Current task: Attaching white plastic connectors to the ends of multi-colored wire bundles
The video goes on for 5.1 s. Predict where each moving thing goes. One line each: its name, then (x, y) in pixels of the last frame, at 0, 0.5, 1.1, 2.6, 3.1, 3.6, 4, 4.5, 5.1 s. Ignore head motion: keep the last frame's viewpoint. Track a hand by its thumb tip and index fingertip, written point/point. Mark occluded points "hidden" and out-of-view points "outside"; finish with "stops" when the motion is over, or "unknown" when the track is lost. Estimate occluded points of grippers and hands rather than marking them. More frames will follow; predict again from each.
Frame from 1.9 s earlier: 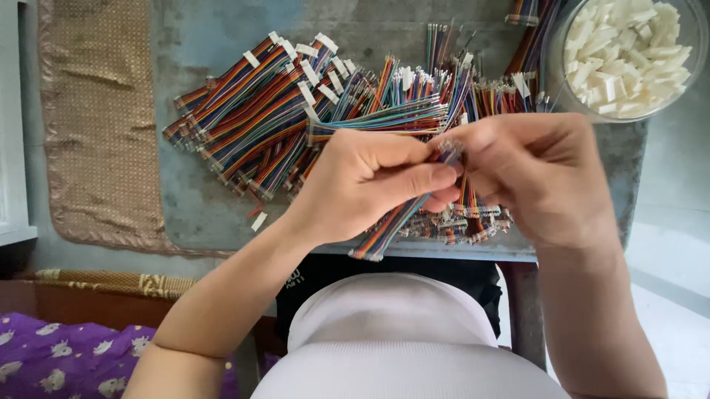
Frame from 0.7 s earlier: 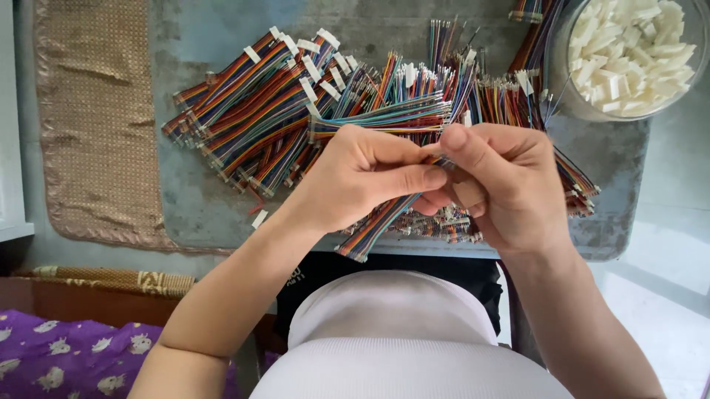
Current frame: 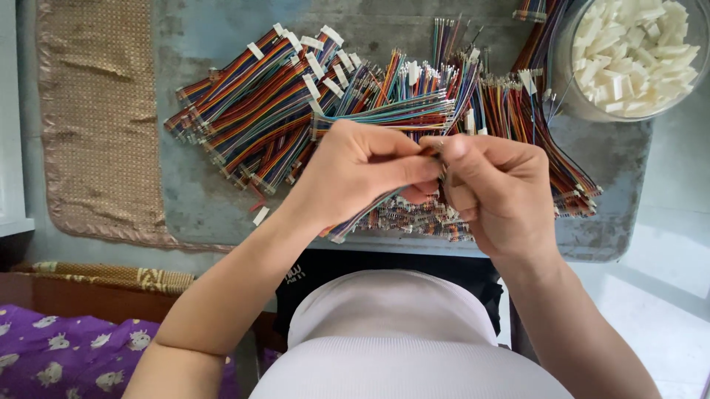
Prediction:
rainbow wire bundle: (385, 196) (367, 167) (366, 199) (354, 192) (351, 191) (352, 193) (349, 194) (355, 183) (358, 183)
white plastic connector: hidden (460, 134) (435, 165) (436, 176) (431, 176) (429, 168) (428, 176) (431, 172) (437, 166)
handful of white plastic connectors: hidden (470, 161) (469, 200) (487, 202) (484, 173) (481, 179) (482, 183) (483, 174) (489, 171)
left hand: (438, 170)/(437, 174) (405, 136)/(418, 141) (422, 194)/(419, 210) (417, 189)/(392, 210) (412, 187)/(399, 204) (418, 181)/(405, 198) (408, 185)/(394, 215) (405, 160)/(391, 179) (423, 186)/(396, 196)
right hand: (453, 141)/(426, 154) (474, 138)/(444, 101) (446, 177)/(435, 166) (446, 181)/(431, 164) (439, 177)/(430, 165) (430, 169)/(429, 157) (427, 184)/(426, 173) (432, 173)/(430, 163) (440, 167)/(437, 159)

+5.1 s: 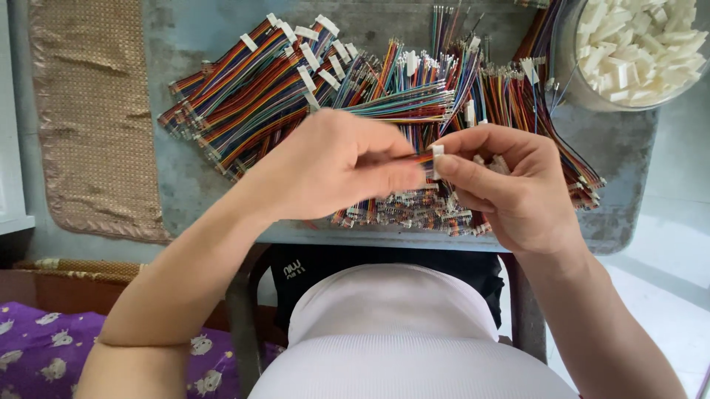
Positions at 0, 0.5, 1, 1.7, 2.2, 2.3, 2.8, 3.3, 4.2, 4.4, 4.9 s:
rainbow wire bundle: (355, 180) (356, 176) (257, 96) (216, 99) stops
rainbow wire bundle: hidden hidden hidden (362, 110) (413, 135) (416, 130) (492, 117) (460, 91) (402, 83) (403, 86) (413, 198)
white plastic connector: (437, 161) (430, 152) (319, 62) (261, 57) stops
handful of white plastic connectors: (491, 165) (485, 162) hidden hidden (438, 211) (439, 218) hidden hidden hidden hidden (514, 183)
left hand: (423, 181)/(396, 191) (413, 167)/(382, 185) (306, 80)/(316, 80) (337, 142)/(324, 141) (402, 158)/(391, 164) (407, 162)/(394, 171) (390, 129)/(407, 97) (436, 161)/(438, 160) (425, 121)/(443, 103) (423, 122)/(443, 112) (465, 170)/(447, 196)
right hand: (441, 161)/(438, 153) (432, 154)/(433, 144) (455, 136)/(443, 110) (433, 137)/(413, 144) (431, 146)/(401, 193) (420, 171)/(397, 202) (441, 236)/(437, 246) (449, 194)/(434, 134) (430, 177)/(454, 205) (423, 180)/(454, 203) (492, 118)/(450, 134)

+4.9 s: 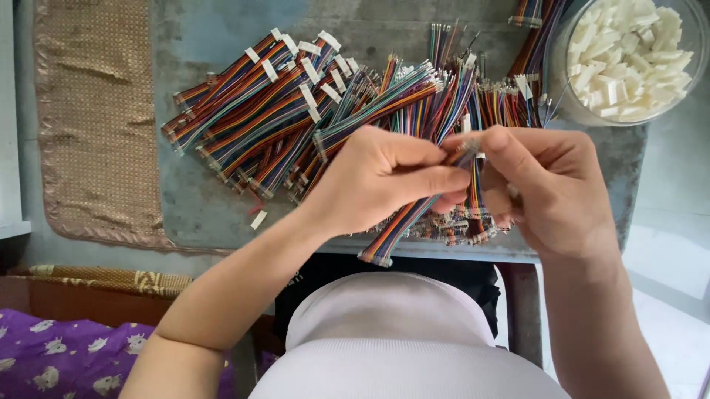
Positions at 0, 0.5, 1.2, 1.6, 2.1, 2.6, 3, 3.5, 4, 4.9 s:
rainbow wire bundle: (415, 207) (402, 209) (390, 207) (391, 212) (384, 211) (395, 206) (380, 209) (366, 193) (363, 212) (353, 210)
white plastic connector: hidden hidden hidden hidden hidden hidden hidden (446, 150) (434, 192) (436, 185)
handful of white plastic connectors: (513, 194) (504, 194) (492, 194) (492, 196) hidden hidden hidden (473, 182) (469, 185) hidden
left hand: (465, 181)/(448, 206) (448, 183)/(463, 178) (441, 182)/(433, 200) (438, 192)/(445, 193) (435, 184)/(438, 193) (437, 179)/(442, 195) (436, 174)/(445, 187) (411, 178)/(426, 169) (411, 206)/(421, 210) (412, 207)/(403, 223)
right hand: (491, 132)/(450, 146) (475, 130)/(435, 153) (487, 129)/(489, 213) (467, 149)/(461, 182) (450, 152)/(450, 204) (456, 141)/(475, 198) (442, 147)/(423, 151) (446, 162)/(435, 129) (429, 208)/(412, 174) (447, 191)/(427, 177)

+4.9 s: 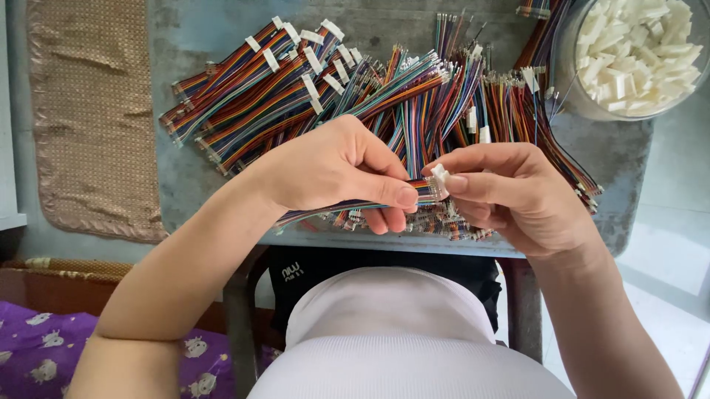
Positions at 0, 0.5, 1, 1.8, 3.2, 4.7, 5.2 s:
rainbow wire bundle: (355, 204) (358, 197) (357, 195) (357, 194) (373, 187) (367, 190) (360, 181)
left hand: (416, 201)/(406, 218) (421, 192)/(406, 213) (418, 197)/(399, 211) (421, 187)/(398, 202) (412, 160)/(430, 151) (422, 158)/(412, 175) (426, 179)/(393, 192)
right hand: (451, 185)/(431, 171) (454, 184)/(438, 170) (454, 186)/(435, 168) (441, 175)/(441, 168) (453, 177)/(447, 169) (448, 182)/(445, 175) (437, 180)/(442, 176)

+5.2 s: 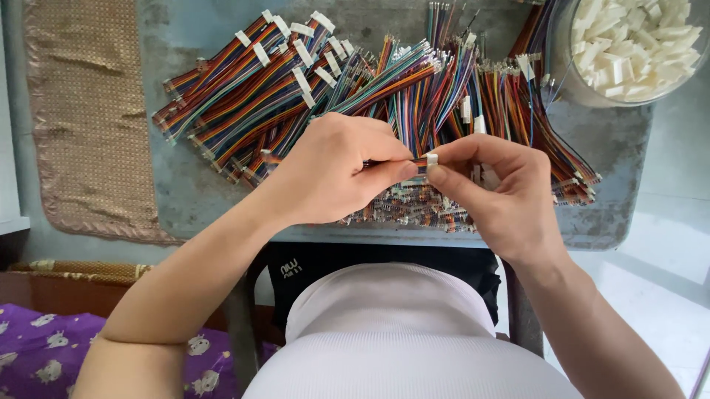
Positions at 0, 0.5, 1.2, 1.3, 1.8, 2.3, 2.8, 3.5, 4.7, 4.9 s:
rainbow wire bundle: (347, 172) (351, 163) (199, 80) stops
rainbow wire bundle: hidden hidden (373, 86) (370, 89) (409, 79) (406, 71) (387, 110) (391, 189) (387, 168) (371, 173)
white plastic connector: (432, 165) (429, 151) (253, 73) stops
handful of white plastic connectors: (479, 174) (479, 163) hidden hidden hidden hidden hidden hidden (491, 161) (477, 163)
left hand: (417, 169)/(383, 183) (411, 161)/(388, 169) (342, 117)/(330, 121) (330, 107)/(327, 120) (390, 125)/(397, 117) (431, 130)/(443, 120) (380, 42)/(408, 31) (443, 159)/(445, 168) (433, 144)/(445, 135) (422, 151)/(432, 152)
right hand: (429, 170)/(434, 165) (433, 154)/(432, 147) (472, 100)/(453, 101) (462, 108)/(444, 111) (392, 173)/(380, 207) (409, 175)/(431, 212) (401, 214)/(382, 215) (471, 112)/(428, 139) (482, 97)/(444, 81) (459, 150)/(442, 91)

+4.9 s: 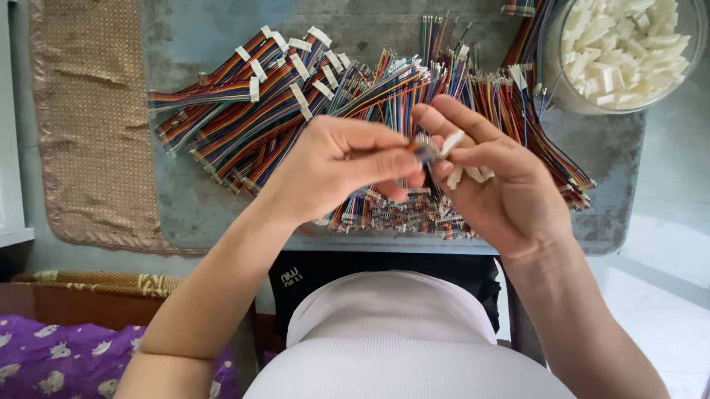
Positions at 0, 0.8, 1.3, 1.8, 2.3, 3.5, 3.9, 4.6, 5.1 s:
rainbow wire bundle: (366, 186) (373, 201) (356, 203) (353, 198) (350, 202) (338, 200) (349, 189) (340, 187) (236, 107)
white plastic connector: (451, 143) (427, 170) (439, 187) (436, 183) (432, 183) (416, 190) (427, 170) (412, 165) hidden
handful of white plastic connectors: (470, 174) (476, 181) hidden hidden hidden (467, 197) (477, 176) (459, 176) hidden
left hand: (415, 164)/(425, 165) (423, 197)/(431, 203) (415, 203)/(404, 219) (414, 197)/(393, 217) (413, 199)/(389, 216) (399, 198)/(373, 221) (410, 180)/(388, 196) (397, 175)/(374, 185) (353, 122)/(337, 81)
right hand: (452, 162)/(435, 105) (442, 188)/(420, 162) (448, 194)/(426, 172) (445, 188)/(425, 168) (440, 187)/(424, 168) (416, 196)/(416, 191) (426, 174)/(429, 165) (414, 172)/(411, 161) (450, 120)/(432, 112)

